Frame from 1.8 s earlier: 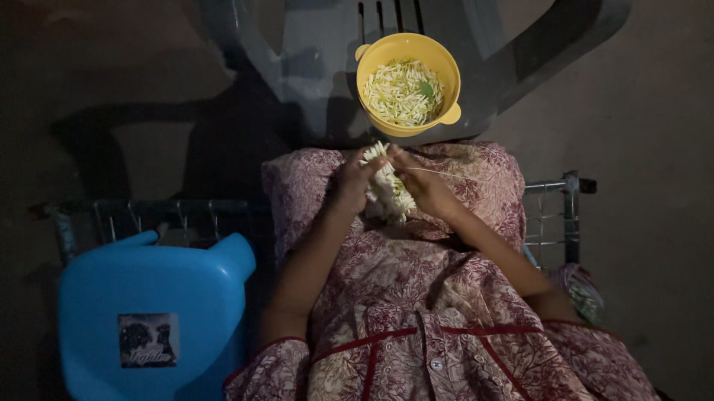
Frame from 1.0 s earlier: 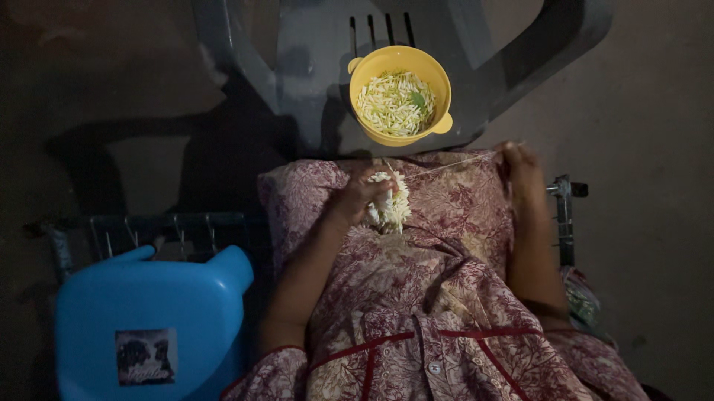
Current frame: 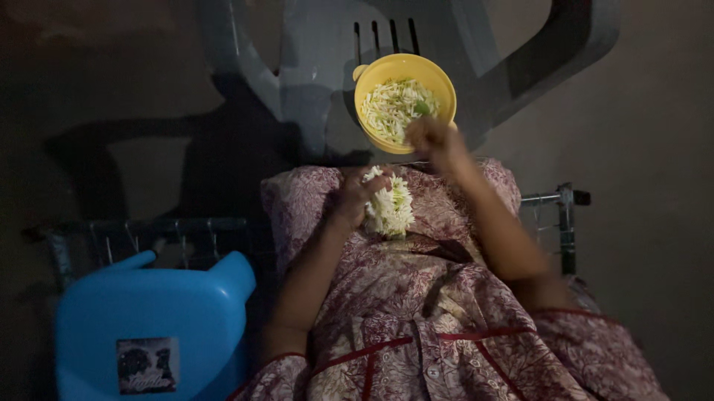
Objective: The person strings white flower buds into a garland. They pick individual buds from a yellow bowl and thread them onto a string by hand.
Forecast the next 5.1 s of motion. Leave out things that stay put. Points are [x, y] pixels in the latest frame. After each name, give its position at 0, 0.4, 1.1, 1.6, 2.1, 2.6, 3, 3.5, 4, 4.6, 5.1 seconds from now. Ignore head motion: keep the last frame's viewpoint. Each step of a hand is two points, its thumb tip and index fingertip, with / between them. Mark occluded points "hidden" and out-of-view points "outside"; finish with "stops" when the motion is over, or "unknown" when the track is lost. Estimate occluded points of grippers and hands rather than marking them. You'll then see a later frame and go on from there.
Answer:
left hand: [386, 180]/[386, 167] [376, 174]/[375, 163] [378, 168]/[377, 157] [375, 173]/[378, 163] [374, 165]/[372, 162] [373, 168]/[371, 166] stops
right hand: [416, 143]/[413, 144] [402, 159]/[395, 158] [408, 123]/[409, 123] [418, 106]/[415, 102] [390, 161]/[388, 161] [389, 159]/[385, 156] [386, 104]/[391, 101] [389, 163]/[389, 162] [382, 170]/[380, 167] [377, 103]/[373, 98] [404, 100]/[402, 100]

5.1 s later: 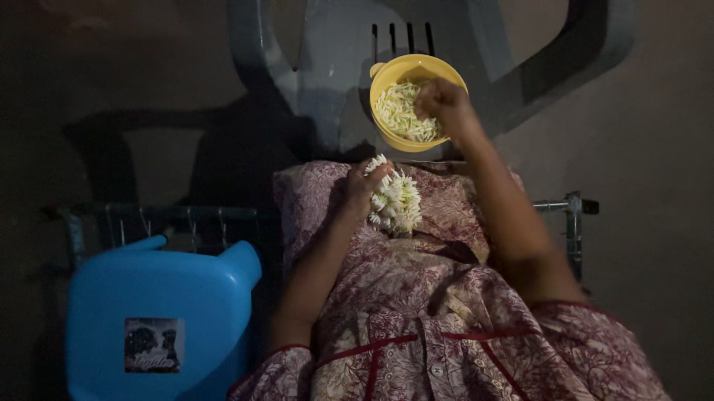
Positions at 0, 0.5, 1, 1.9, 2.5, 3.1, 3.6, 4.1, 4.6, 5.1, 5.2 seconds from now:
left hand: [387, 168]/[385, 160] [382, 163]/[382, 159] [387, 171]/[387, 166] [390, 176]/[392, 168] [403, 198]/[411, 191] [399, 182]/[399, 170] [402, 191]/[406, 178] [398, 177]/[402, 165] [397, 181]/[400, 174] [393, 178]/[396, 171] [394, 176]/[395, 169]
right hand: [421, 99]/[419, 99] [395, 166]/[390, 161] [406, 168]/[403, 172] [421, 165]/[417, 172] [418, 172]/[415, 173] [417, 159]/[407, 171] [421, 183]/[400, 166] [428, 156]/[414, 166] [518, 150]/[519, 158] [417, 110]/[419, 108] [423, 99]/[421, 99]

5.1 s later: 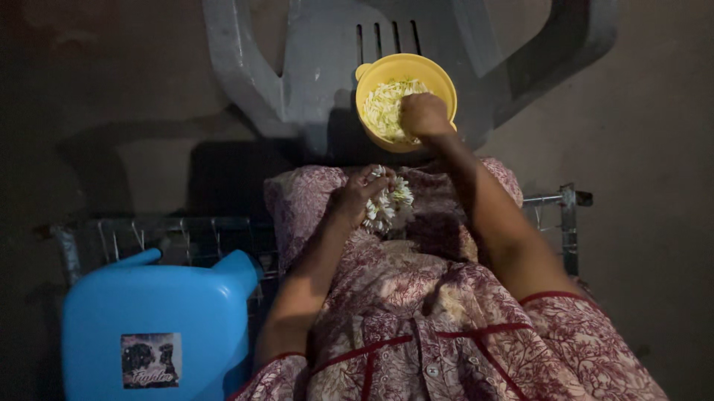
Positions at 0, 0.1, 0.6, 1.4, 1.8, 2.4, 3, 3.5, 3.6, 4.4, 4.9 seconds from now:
left hand: [386, 181]/[389, 175] [386, 180]/[388, 173] [381, 175]/[379, 169] [382, 174]/[379, 163] [377, 167]/[377, 159] [373, 167]/[380, 163] [377, 171]/[377, 166] [381, 170]/[379, 167] [383, 170]/[382, 169] [381, 168]/[382, 169] [380, 175]/[379, 170]
right hand: [406, 112]/[408, 110] [411, 102]/[410, 102] [388, 172]/[385, 170] [408, 104]/[407, 100] [393, 155]/[394, 156] [384, 171]/[384, 166] [385, 172]/[387, 175] [403, 111]/[396, 106] [392, 114]/[388, 110] [395, 169]/[395, 165] [405, 135]/[405, 135]

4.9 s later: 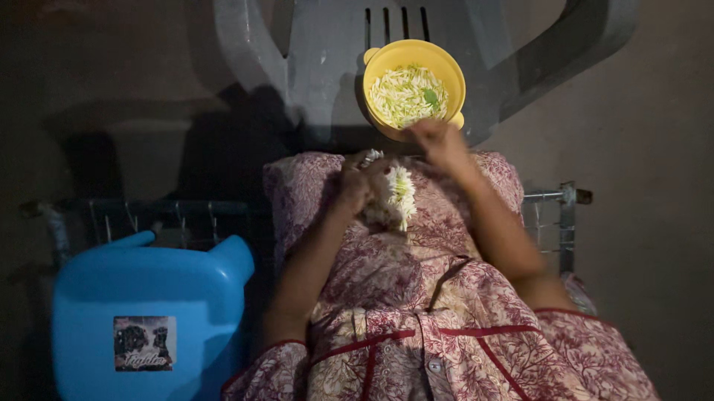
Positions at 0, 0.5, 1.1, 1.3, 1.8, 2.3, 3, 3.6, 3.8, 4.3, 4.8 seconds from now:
thin white thread: hidden hidden hidden hidden hidden hidden [460, 158] [439, 159] [431, 160] [412, 160] [457, 149]
left hand: [382, 167]/[381, 162] [382, 167]/[381, 156] [381, 163]/[384, 160] [381, 161]/[380, 160] [388, 168]/[389, 165] [388, 167]/[382, 159] [397, 182]/[397, 166] [395, 181]/[391, 166] [401, 186]/[403, 172] [394, 182]/[396, 166] [389, 170]/[390, 165]
right hand: [411, 127]/[410, 127] [414, 92]/[407, 79] [400, 162]/[399, 160] [392, 166]/[390, 165] [404, 161]/[404, 177] [423, 151]/[411, 153] [509, 147]/[508, 140] [421, 170]/[421, 178] [416, 171]/[407, 162] [420, 152]/[406, 154] [506, 135]/[500, 150]

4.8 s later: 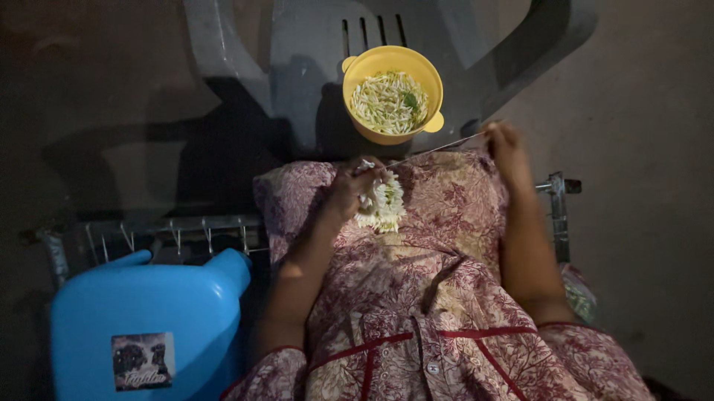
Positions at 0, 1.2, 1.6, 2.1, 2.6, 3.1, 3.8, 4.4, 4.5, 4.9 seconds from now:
thin white thread: [444, 146] hidden hidden [401, 154] hidden hidden hidden hidden [412, 157] hidden
left hand: [378, 172]/[380, 167] [333, 191]/[355, 182] [374, 167]/[373, 163] [366, 160]/[367, 159] [361, 163]/[361, 160] [353, 183]/[363, 175] [369, 160]/[369, 161] [370, 165]/[371, 165] stops
right hand: [492, 129]/[487, 144] [401, 155]/[393, 149] [391, 102]/[390, 98] [412, 106]/[408, 108] [376, 168]/[371, 163] [411, 93]/[423, 105] [382, 164]/[380, 154] [401, 93]/[396, 90] [395, 97]/[392, 92] [401, 91]/[396, 88]

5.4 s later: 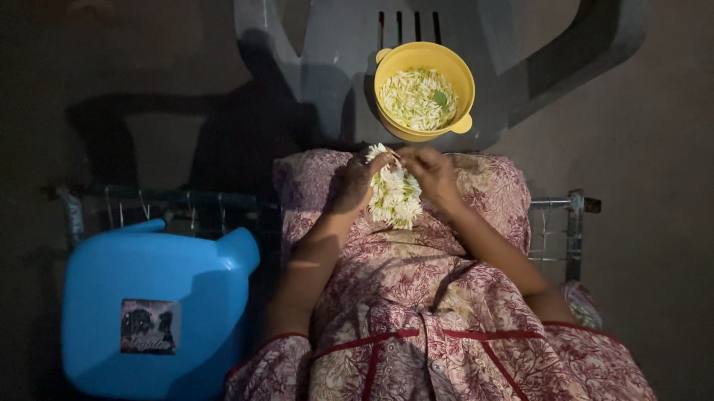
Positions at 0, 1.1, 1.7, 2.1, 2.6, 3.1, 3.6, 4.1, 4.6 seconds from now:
left hand: [387, 157]/[390, 154] [390, 167]/[391, 162] [383, 170]/[394, 163] [391, 161]/[392, 153] [404, 187]/[411, 175] [403, 178]/[405, 163] [403, 190]/[402, 184] [353, 192]/[391, 171] [384, 200]/[398, 170]
right hand: [403, 161]/[398, 155] [413, 150]/[407, 144] [410, 167]/[410, 175] [428, 167]/[424, 171] [450, 161]/[443, 160] [435, 158]/[422, 173] [424, 176]/[403, 157] [427, 160]/[414, 156] [522, 153]/[520, 165]

